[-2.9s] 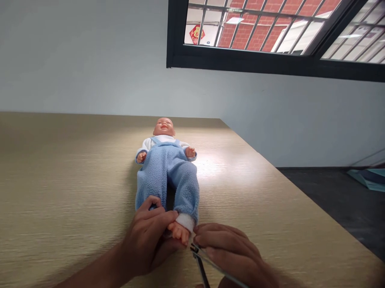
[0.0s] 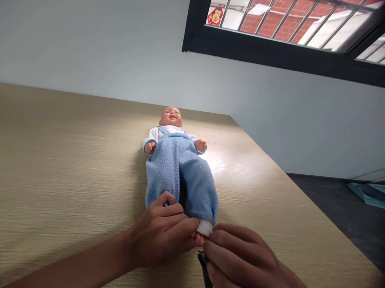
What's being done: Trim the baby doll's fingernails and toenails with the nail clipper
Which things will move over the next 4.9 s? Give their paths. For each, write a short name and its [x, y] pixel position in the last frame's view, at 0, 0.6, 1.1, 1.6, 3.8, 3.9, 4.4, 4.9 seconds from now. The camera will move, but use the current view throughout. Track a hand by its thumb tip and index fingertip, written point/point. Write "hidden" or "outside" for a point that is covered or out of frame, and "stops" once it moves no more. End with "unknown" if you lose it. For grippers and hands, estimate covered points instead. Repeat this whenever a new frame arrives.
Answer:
metal nail clipper: [205, 266] [199, 256] [194, 254] [214, 235] [217, 189] [214, 193] [204, 195] [169, 146]
baby doll in blue overalls: [178, 166] [177, 165] [178, 165] [177, 166] [186, 192] [186, 192] [180, 186] [175, 182]
left hand: [204, 237]/[199, 230] [198, 232]/[200, 225] [196, 233]/[200, 226] [201, 236]/[200, 223] unknown
right hand: [218, 264]/[204, 273] [200, 257]/[194, 261] [194, 250]/[191, 265] [201, 242]/[206, 235] [212, 196]/[213, 189] [211, 201]/[212, 193] [202, 205]/[199, 196] [166, 147]/[167, 144]

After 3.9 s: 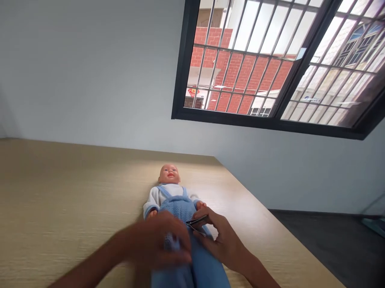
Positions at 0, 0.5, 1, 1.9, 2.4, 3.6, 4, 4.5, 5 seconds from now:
metal nail clipper: [197, 224] [191, 227] [165, 190] [162, 209] [160, 209] [154, 209] [168, 195] [165, 205] [164, 201]
baby doll in blue overalls: [178, 224] [175, 223] [171, 220] [172, 222] [171, 226] [168, 230] [169, 226] stops
left hand: [190, 261]/[188, 257] [162, 234]/[162, 216] [164, 206]/[164, 202] [163, 211]/[163, 206] [163, 211]/[163, 206] [160, 209]/[163, 207] stops
right hand: [195, 230]/[195, 224] [190, 235]/[188, 228] [163, 190]/[164, 188] [163, 212]/[158, 208] [164, 209]/[158, 212] [163, 215]/[150, 219] [165, 201]/[165, 196] [166, 212]/[167, 202] [169, 212]/[166, 197]

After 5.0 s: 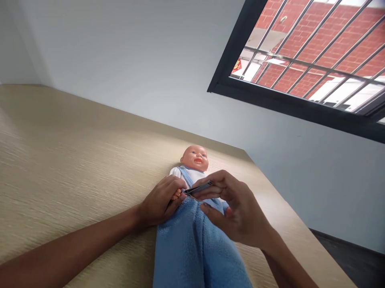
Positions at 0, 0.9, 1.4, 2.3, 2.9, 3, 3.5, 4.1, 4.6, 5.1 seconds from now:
metal nail clipper: [197, 191] [187, 203] [183, 205] [186, 203] [179, 201] [178, 201] [184, 205] [183, 204] [179, 204] [212, 213]
baby doll in blue overalls: [192, 220] [191, 222] [188, 223] [186, 223] [184, 224] [184, 224] [184, 225] [184, 226] [185, 226] [190, 224]
left hand: [184, 195]/[188, 192] [182, 196]/[187, 194] [181, 196]/[188, 192] [180, 190]/[186, 186] [178, 189]/[184, 188] [179, 189]/[184, 188] [180, 187]/[183, 186] [178, 193]/[181, 185] [179, 192]/[181, 185] [179, 205]/[172, 199]
right hand: [201, 208]/[201, 188] [198, 210]/[195, 223] [201, 215]/[193, 231] [195, 206]/[187, 205] [192, 210]/[182, 216] [192, 211]/[182, 217] [192, 208]/[184, 203] [188, 207]/[182, 204] [188, 210]/[179, 214] [221, 202]/[232, 192]

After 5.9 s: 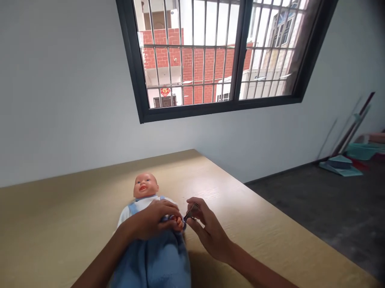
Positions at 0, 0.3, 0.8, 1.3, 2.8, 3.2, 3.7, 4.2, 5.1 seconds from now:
metal nail clipper: [189, 214] [182, 215] [177, 226] [176, 231] [177, 227] [181, 225] [197, 208] [188, 212] [187, 214]
baby doll in blue overalls: [150, 240] [151, 232] [151, 241] [152, 243] [152, 241] [152, 241] [151, 242] [152, 241] [149, 237]
left hand: [179, 226]/[184, 225] [182, 224]/[183, 228] [179, 222]/[183, 228] [178, 222]/[178, 231] [175, 221]/[185, 224] [177, 218]/[183, 223] [179, 214]/[178, 211] [181, 214]/[179, 211] [176, 208]/[180, 213]
right hand: [189, 217]/[188, 205] [182, 223]/[185, 200] [178, 230]/[172, 215] [179, 230]/[168, 224] [179, 233]/[174, 225] [182, 227]/[179, 219] [194, 209]/[197, 204] [185, 220]/[189, 208] [183, 222]/[188, 209]

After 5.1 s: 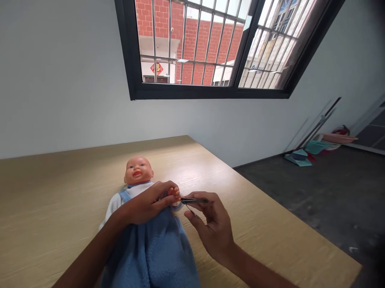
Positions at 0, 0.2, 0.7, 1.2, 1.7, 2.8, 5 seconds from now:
metal nail clipper: [192, 202] [191, 203] [191, 202] [191, 206] [181, 213] [191, 208] [206, 199]
left hand: [178, 195]/[181, 200] [180, 196]/[180, 201] [182, 196]/[178, 201] [182, 201]/[180, 203] [180, 201]/[181, 203] [183, 205]/[185, 204] outside
right hand: [186, 211]/[193, 198] [185, 210]/[192, 198] [187, 207]/[188, 199] [188, 210]/[187, 202] [182, 215]/[178, 212] [185, 213]/[189, 202] [199, 201]/[204, 190]

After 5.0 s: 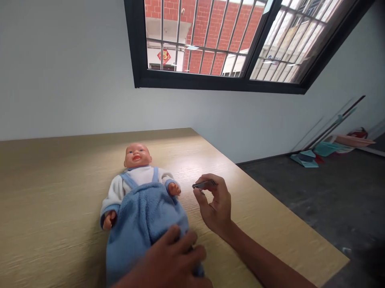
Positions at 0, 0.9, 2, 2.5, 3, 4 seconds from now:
metal nail clipper: [203, 186] [188, 247] [199, 226] [191, 220] [195, 198] [192, 236]
baby doll in blue overalls: [144, 214] [140, 195] [144, 183] stops
left hand: [201, 277]/[198, 278] [162, 228]/[177, 216] [165, 233]/[168, 230] [166, 225]/[174, 203] [168, 217]/[184, 194] [181, 223]/[187, 208]
right hand: [196, 187]/[202, 178] [192, 278]/[192, 222] [205, 252]/[206, 209] [193, 236]/[194, 202] [194, 209]/[194, 187] [190, 262]/[192, 238]

